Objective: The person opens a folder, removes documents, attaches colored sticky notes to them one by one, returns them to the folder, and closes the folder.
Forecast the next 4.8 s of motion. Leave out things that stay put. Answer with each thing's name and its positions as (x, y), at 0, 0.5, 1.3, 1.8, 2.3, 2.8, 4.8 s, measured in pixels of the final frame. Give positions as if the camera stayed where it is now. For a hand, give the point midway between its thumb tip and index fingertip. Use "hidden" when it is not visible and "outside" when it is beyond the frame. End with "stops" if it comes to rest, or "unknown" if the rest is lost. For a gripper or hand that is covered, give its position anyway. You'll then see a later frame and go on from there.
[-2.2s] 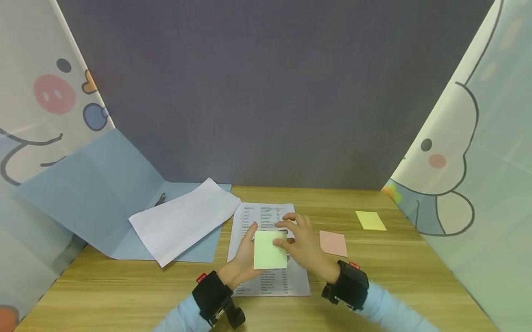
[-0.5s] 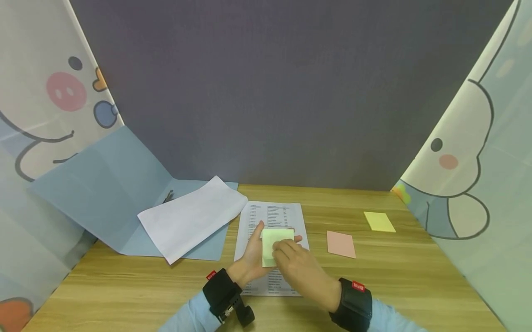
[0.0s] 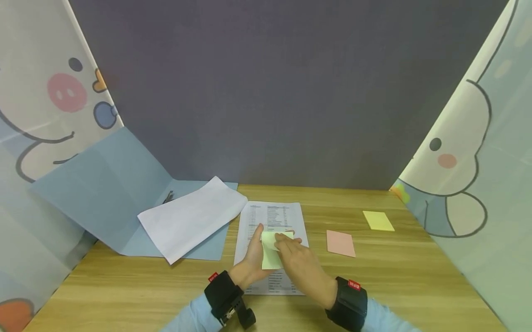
green sticky note pad: (274, 255) (271, 253) (273, 249) (277, 249) (280, 247) (281, 246) (315, 222)
single green sticky note: (274, 241) (274, 241) (273, 243) (277, 241) (282, 238) (289, 228) (337, 217)
left hand: (277, 232) (277, 233) (273, 231) (273, 233) (273, 235) (274, 233) (307, 226)
right hand: (276, 252) (276, 252) (281, 253) (286, 251) (287, 246) (293, 242) (340, 223)

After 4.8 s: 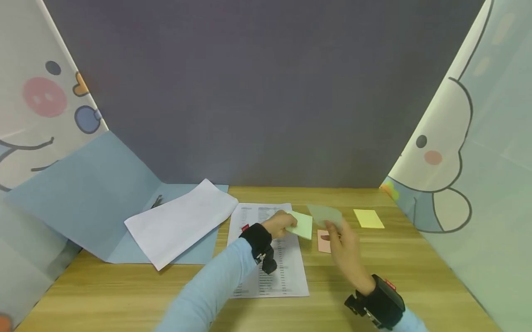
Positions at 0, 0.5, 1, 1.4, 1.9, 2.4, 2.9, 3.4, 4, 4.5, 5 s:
green sticky note pad: (300, 224) (309, 214) stops
single green sticky note: (325, 217) (336, 219) (333, 219) (318, 229) (302, 238) (285, 260) (263, 248) (257, 237) stops
left hand: (297, 227) (300, 211) unknown
right hand: (328, 223) (339, 225) (339, 226) (332, 231) (314, 242) (293, 246) (275, 237) (267, 229) stops

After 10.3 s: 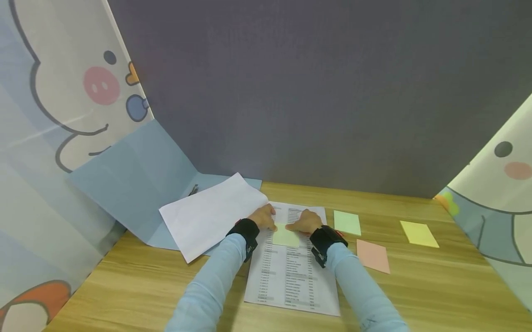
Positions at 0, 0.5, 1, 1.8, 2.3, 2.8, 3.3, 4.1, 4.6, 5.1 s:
left hand: (274, 226) (274, 226) (274, 226) (274, 222) (274, 224) (274, 231) (275, 233) (272, 236) (268, 253) (268, 259)
right hand: (294, 229) (292, 224) (296, 233) (294, 224) (298, 229) (300, 230) (301, 230) (339, 230) (421, 237) (423, 241)

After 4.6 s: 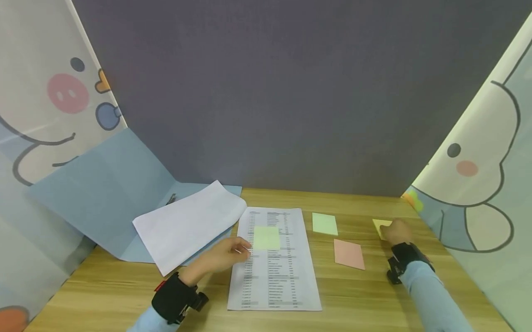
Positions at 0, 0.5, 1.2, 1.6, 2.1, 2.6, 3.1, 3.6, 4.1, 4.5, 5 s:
yellow sticky note pad: (384, 228) (385, 228) (377, 223) (318, 226) (293, 241) (287, 266) (277, 259) (271, 257) (272, 258) (271, 261) (274, 268)
left hand: (248, 257) (249, 263) (252, 264) (278, 252) (281, 250) (275, 255) (270, 238) (266, 229) (268, 230) (269, 233) (272, 237)
right hand: (390, 233) (392, 236) (393, 227) (328, 233) (299, 252) (295, 263) (285, 268) (281, 263) (263, 280) (264, 281) (277, 267)

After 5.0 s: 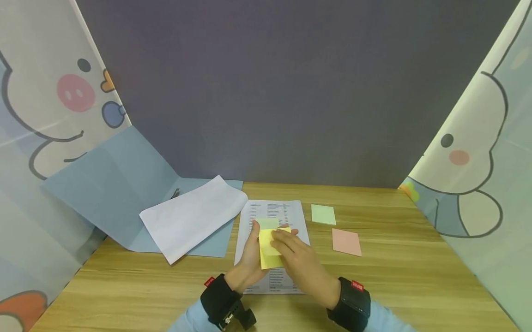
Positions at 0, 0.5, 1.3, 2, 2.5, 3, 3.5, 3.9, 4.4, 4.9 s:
yellow sticky note pad: (273, 252) (275, 254) (275, 250) (289, 247) (320, 237) stops
single yellow sticky note: (273, 242) (276, 236) (290, 233) (313, 220) (348, 221) (345, 224) (337, 225) (325, 232) (314, 248) (307, 249)
left hand: (271, 225) (277, 245) (272, 245) (286, 242) (312, 234) (314, 230) (318, 230) (309, 233) (305, 244) (294, 240)
right hand: (276, 253) (282, 247) (293, 242) (322, 231) (355, 234) (354, 234) (346, 234) (337, 239) (322, 252) (309, 262)

